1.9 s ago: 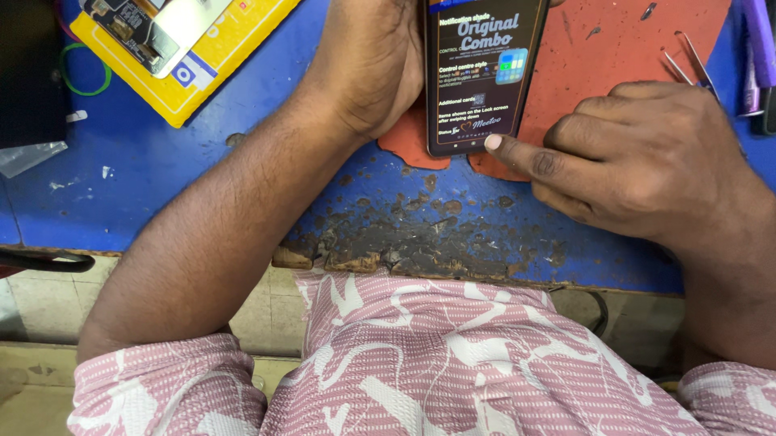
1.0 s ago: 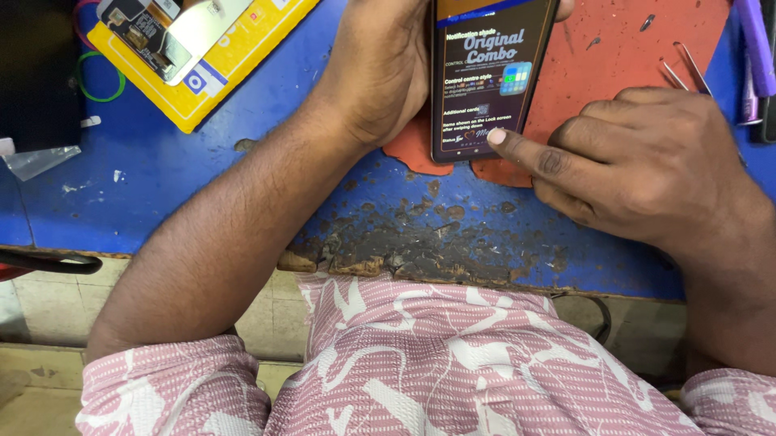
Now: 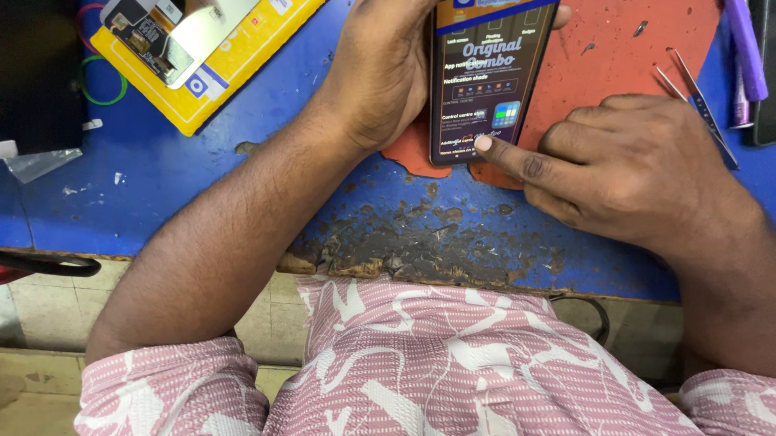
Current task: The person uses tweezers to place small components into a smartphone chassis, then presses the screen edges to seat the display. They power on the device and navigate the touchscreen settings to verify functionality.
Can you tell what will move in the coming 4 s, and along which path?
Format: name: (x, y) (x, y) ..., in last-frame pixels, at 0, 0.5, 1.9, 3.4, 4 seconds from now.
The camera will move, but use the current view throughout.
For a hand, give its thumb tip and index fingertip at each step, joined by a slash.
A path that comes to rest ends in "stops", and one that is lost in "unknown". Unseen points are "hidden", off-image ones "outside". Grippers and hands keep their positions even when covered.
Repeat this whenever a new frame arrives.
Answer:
right hand: (531, 176)/(495, 153) (534, 173)/(499, 155) (532, 185)/(503, 170) (552, 147)/(508, 116) (538, 118)/(554, 37)

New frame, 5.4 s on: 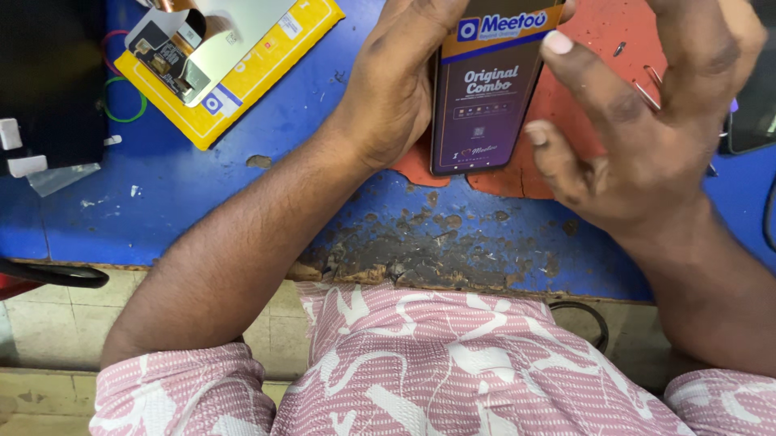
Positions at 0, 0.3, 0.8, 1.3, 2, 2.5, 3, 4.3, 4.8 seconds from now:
smartphone with printed screen film: (487, 82) (488, 83) (495, 75) (500, 73) (494, 73) (490, 72) (483, 64) stops
right hand: (535, 129)/(557, 48) (564, 115)/(580, 58) (587, 107)/(577, 76) (597, 101)/(576, 76) (583, 115)/(561, 92) (583, 123)/(550, 100) (556, 142)/(521, 126) (478, 181)/(451, 152) (473, 181)/(447, 151)

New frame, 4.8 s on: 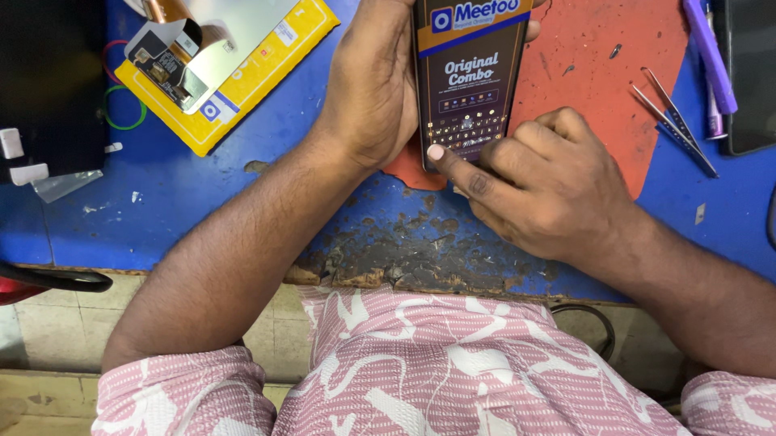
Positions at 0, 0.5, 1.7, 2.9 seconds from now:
right hand: (466, 187)/(439, 158) (512, 163)/(480, 143) (518, 172)/(495, 153) (485, 185)/(458, 161)

